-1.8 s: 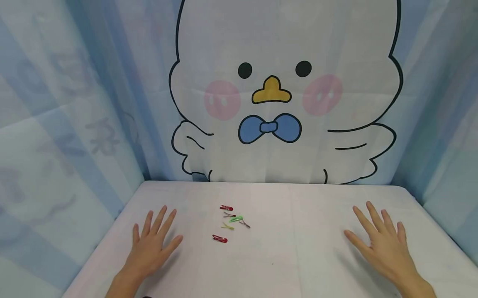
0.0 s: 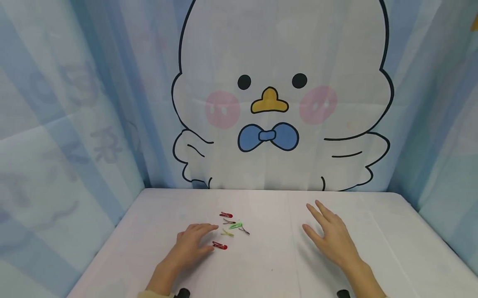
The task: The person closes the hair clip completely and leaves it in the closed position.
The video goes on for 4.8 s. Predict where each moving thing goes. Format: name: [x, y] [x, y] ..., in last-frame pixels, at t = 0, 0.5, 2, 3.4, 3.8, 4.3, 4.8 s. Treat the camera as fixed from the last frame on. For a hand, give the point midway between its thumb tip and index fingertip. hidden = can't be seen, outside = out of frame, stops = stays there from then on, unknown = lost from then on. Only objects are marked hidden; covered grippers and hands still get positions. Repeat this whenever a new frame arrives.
red hair clip: [220, 246] [220, 245] [240, 232] [261, 230] stops
left hand: [218, 237] [220, 242] [237, 229] [255, 227] stops
right hand: [306, 215] [298, 215] [282, 216] [266, 231] stops

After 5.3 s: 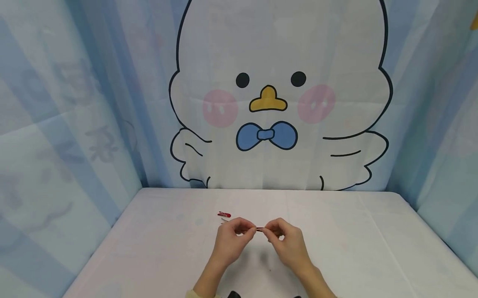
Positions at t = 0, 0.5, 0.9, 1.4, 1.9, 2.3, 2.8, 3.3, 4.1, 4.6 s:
red hair clip: [260, 229] [261, 231] [259, 230] [262, 223] [269, 215] [276, 209] [279, 209] [281, 216] [295, 221] [295, 222]
left hand: [257, 227] [257, 227] [254, 226] [246, 220] [231, 220] [223, 220] [223, 224] [223, 227] [223, 228] [223, 223]
right hand: [266, 229] [264, 232] [264, 231] [268, 225] [275, 217] [280, 211] [282, 211] [284, 216] [299, 220] [299, 220]

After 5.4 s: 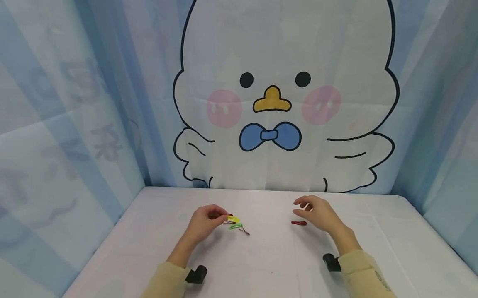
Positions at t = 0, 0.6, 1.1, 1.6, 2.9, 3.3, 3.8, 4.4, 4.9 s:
yellow hair clip: [233, 219] [242, 216] [253, 221] [256, 224] [260, 224] stops
left hand: [229, 215] [237, 212] [247, 216] [251, 221] [255, 221] [255, 223] [254, 225] [255, 225] [252, 222]
right hand: [295, 208] [281, 210] [265, 219] [263, 225] [265, 223] [264, 226] stops

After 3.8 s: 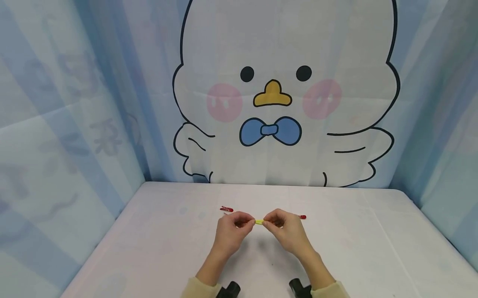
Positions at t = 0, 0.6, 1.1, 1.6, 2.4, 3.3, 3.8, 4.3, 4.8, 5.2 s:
yellow hair clip: [259, 222] [261, 223] [260, 221] [262, 219] [271, 215] [286, 214] [293, 216] [297, 220] stops
left hand: [255, 220] [256, 219] [253, 216] [247, 214] [231, 207] [222, 203] [222, 204] [223, 206] stops
right hand: [265, 221] [263, 223] [265, 222] [266, 221] [274, 216] [290, 215] [296, 217] [301, 221] stops

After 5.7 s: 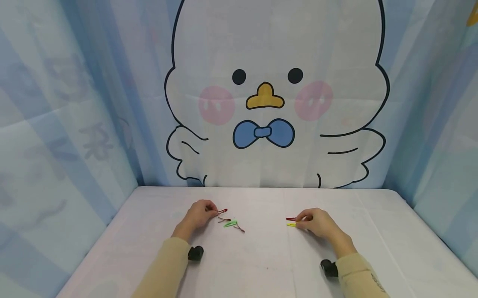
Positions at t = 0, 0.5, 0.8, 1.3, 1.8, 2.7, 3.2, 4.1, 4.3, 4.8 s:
red hair clip: [222, 211] [221, 208] [222, 207] [228, 207] [239, 213] [256, 223] stops
left hand: [218, 212] [217, 208] [219, 207] [224, 207] [233, 211] [254, 220] stops
right hand: [297, 222] [298, 219] [297, 217] [293, 215] [280, 214] [261, 222] [263, 221] [261, 223] stops

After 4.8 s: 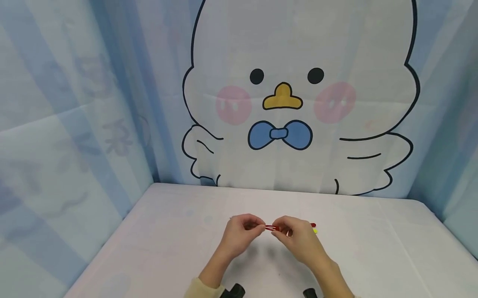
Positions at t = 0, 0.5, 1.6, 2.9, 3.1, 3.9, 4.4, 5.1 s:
red hair clip: [273, 228] [282, 223] [303, 230] [310, 239] [311, 239] hidden hidden hidden
dark red hair clip: [236, 221] [236, 221] [236, 221] [236, 214] [239, 210] [256, 217] [262, 220] [268, 225]
left hand: [267, 225] [255, 219] [232, 214] [231, 214] [234, 211] [250, 218] [256, 218] [264, 221]
right hand: [274, 229] [286, 225] [307, 231] [313, 233] [309, 229] [286, 219] [276, 222] [275, 224]

